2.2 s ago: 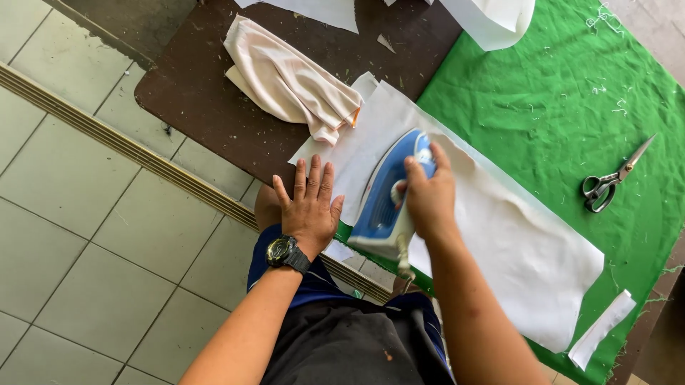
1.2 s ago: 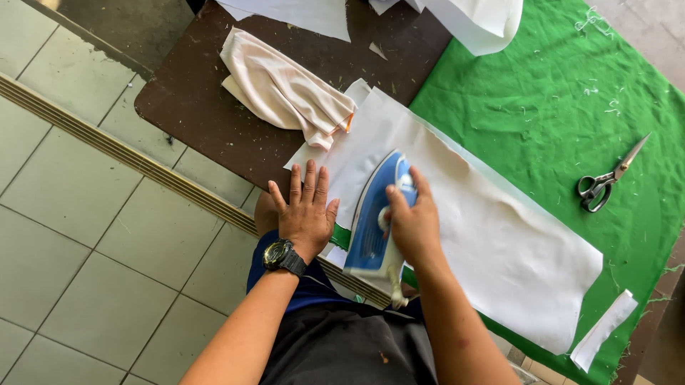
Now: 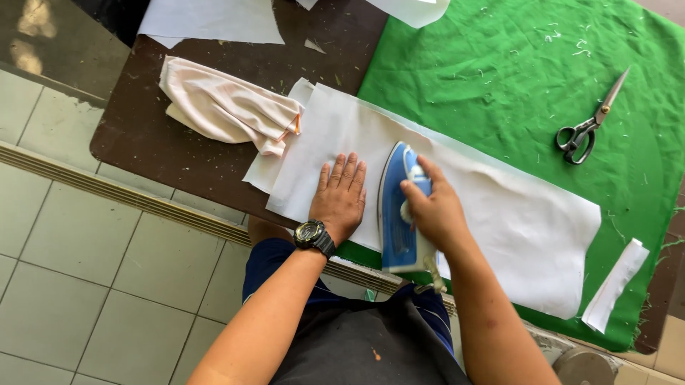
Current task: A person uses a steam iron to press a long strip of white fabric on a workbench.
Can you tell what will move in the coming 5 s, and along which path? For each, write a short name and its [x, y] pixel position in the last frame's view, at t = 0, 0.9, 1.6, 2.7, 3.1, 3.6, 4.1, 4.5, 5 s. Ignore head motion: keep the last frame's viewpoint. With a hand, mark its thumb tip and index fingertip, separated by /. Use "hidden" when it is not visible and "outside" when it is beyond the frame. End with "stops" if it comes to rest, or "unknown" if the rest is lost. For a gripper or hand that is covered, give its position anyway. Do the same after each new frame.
blue and white steam iron: [405, 210] [431, 263] [459, 173] [483, 179] [475, 248] [487, 221] [500, 212] [489, 276] [520, 209]
left hand: [364, 190]/[363, 163] [381, 211]/[374, 171] [391, 215]/[378, 168] [426, 236]/[416, 185] [425, 239]/[415, 186] [434, 248]/[427, 193] [435, 249]/[428, 194] [451, 249]/[438, 192] [452, 249]/[448, 196]
right hand: [403, 183]/[416, 158] [426, 242]/[442, 211] [461, 143]/[481, 126] [480, 142]/[501, 137] [469, 226]/[487, 214] [484, 193]/[502, 186] [498, 179]/[520, 173] [485, 253]/[503, 241] [515, 179]/[535, 172]

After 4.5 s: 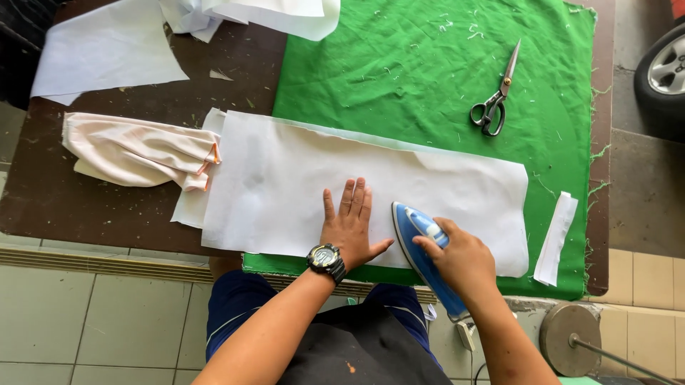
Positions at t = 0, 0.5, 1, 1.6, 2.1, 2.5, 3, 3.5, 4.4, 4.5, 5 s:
blue and white steam iron: [430, 259] [446, 189] [456, 201] [464, 216] [477, 178] [473, 250] [488, 196] [494, 178] [504, 204] [508, 196] [507, 208]
left hand: [393, 241]/[369, 190] [395, 241]/[380, 191] [395, 243]/[380, 193] [415, 233]/[400, 182] [416, 233]/[400, 182] [415, 234]/[400, 183] [433, 242]/[422, 192] [446, 257]/[441, 207] stops
right hand: [420, 239]/[438, 223] [434, 163]/[453, 152] [448, 171]/[467, 162] [455, 190]/[473, 182] [471, 149]/[488, 143] [463, 229]/[481, 217] [480, 168]/[496, 160] [488, 148]/[506, 143] [500, 177]/[516, 171] [502, 168]/[519, 163] [504, 177]/[524, 174]

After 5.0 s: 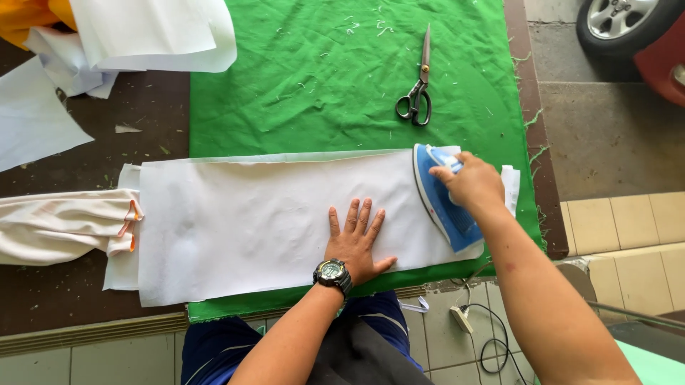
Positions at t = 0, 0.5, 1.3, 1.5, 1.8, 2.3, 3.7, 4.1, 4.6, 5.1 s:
blue and white steam iron: [446, 197] [461, 190] [466, 232] [471, 214] [477, 187] [475, 239] [472, 229] [461, 247] [437, 255] [436, 252]
left hand: [395, 261]/[382, 211] [392, 265]/[380, 217] [333, 254]/[314, 219] [303, 252]/[278, 218] [279, 252]/[246, 221] [248, 242]/[214, 217] [320, 243]/[299, 208] [272, 241]/[243, 209] [205, 251]/[159, 230] [163, 290]/[143, 292]
right hand: [435, 168]/[457, 160] [449, 160]/[471, 153] [455, 202]/[478, 198] [459, 183]/[482, 179] [467, 156]/[486, 151] [463, 225]/[474, 205] [461, 226]/[463, 202] [454, 250]/[452, 224] [429, 262]/[427, 236] [421, 253]/[427, 222]

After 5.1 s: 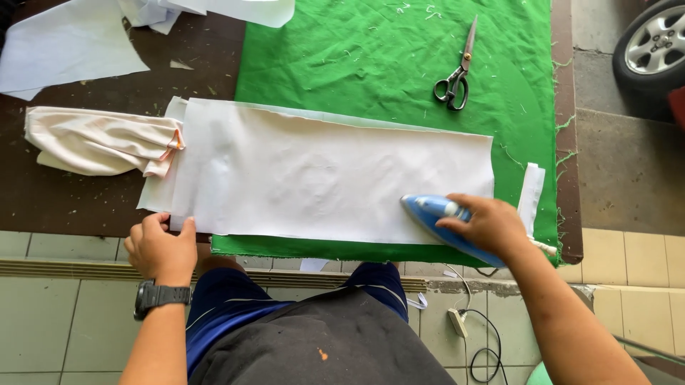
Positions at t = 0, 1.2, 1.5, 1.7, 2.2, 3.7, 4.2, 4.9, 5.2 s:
blue and white steam iron: [454, 226] [401, 226] [383, 232] [370, 236] [393, 198] [332, 233] [327, 235] [300, 237] [279, 236]
left hand: [188, 222]/[169, 220] [180, 211]/[171, 211] [181, 210]/[173, 212] [182, 209]/[173, 211] [184, 210]/[176, 212] [278, 246]/[271, 217] [260, 247]/[248, 217] [241, 243]/[221, 216] [221, 242]/[199, 216]
right hand: [440, 224]/[448, 198] [391, 233]/[392, 204] [374, 241]/[373, 212] [358, 251]/[357, 220] [379, 188]/[386, 165] [317, 247]/[318, 215] [312, 247]/[313, 217] [282, 251]/[284, 220] [260, 251]/[264, 220]

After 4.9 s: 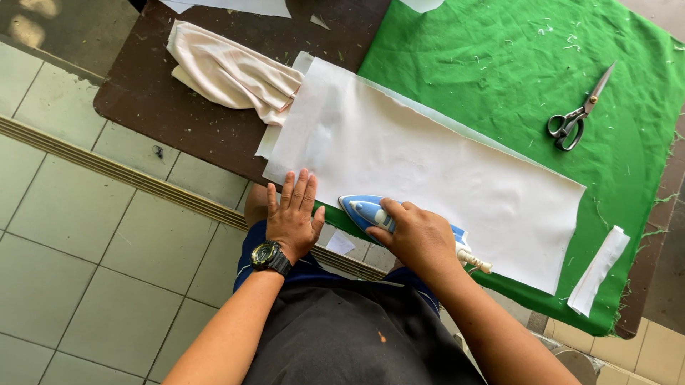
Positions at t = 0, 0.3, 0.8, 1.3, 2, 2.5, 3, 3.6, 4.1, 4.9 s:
blue and white steam iron: [394, 224] [375, 215] [371, 212] [484, 256] [578, 375] outside [590, 369] outside outside outside
long wide white fabric piece: [423, 176] [423, 176] [423, 176] [423, 176] [423, 176] [432, 179] [480, 203] [453, 200] [451, 195] [425, 188]
left hand: [323, 208]/[314, 177] [306, 201]/[295, 171] [302, 203]/[294, 172] [389, 210]/[394, 186] [556, 255]/[571, 255] [547, 246]/[547, 247] [570, 259]/[600, 256] [583, 276]/[577, 281] [576, 298]/[580, 296] [599, 280]/[622, 282]
right hand: [374, 230]/[383, 202] [354, 223]/[365, 196] [341, 218]/[356, 196] [464, 256]/[478, 234] [588, 360]/[589, 353] [594, 380]/[592, 373] [599, 367]/[602, 353] outside/[587, 380] outside outside/[578, 377]

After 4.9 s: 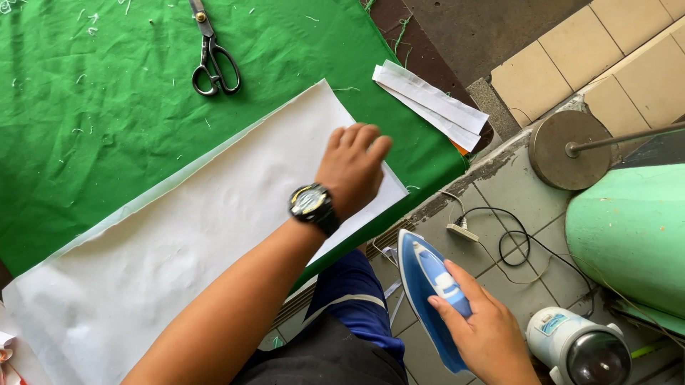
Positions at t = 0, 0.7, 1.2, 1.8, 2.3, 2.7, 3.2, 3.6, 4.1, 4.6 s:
blue and white steam iron: [439, 297] [374, 208] [378, 175] [388, 193] [389, 190] [396, 181] [363, 215] [286, 264] [337, 226] [284, 255]
left hand: [371, 164]/[386, 144] [297, 265]/[274, 227] [220, 304]/[187, 276] [176, 332]/[138, 311] [174, 332]/[138, 312] [162, 340]/[123, 322] [133, 363]/[87, 347] [133, 364]/[87, 347] [136, 358]/[96, 345] [219, 325]/[187, 298]
right hand: [438, 300]/[447, 264] [353, 184]/[366, 154] [352, 152]/[362, 122] [362, 168]/[392, 145] [362, 168]/[398, 146] [367, 156]/[398, 135] [340, 208]/[366, 182] [263, 275]/[286, 246] [322, 230]/[334, 194] [269, 269]/[278, 233]

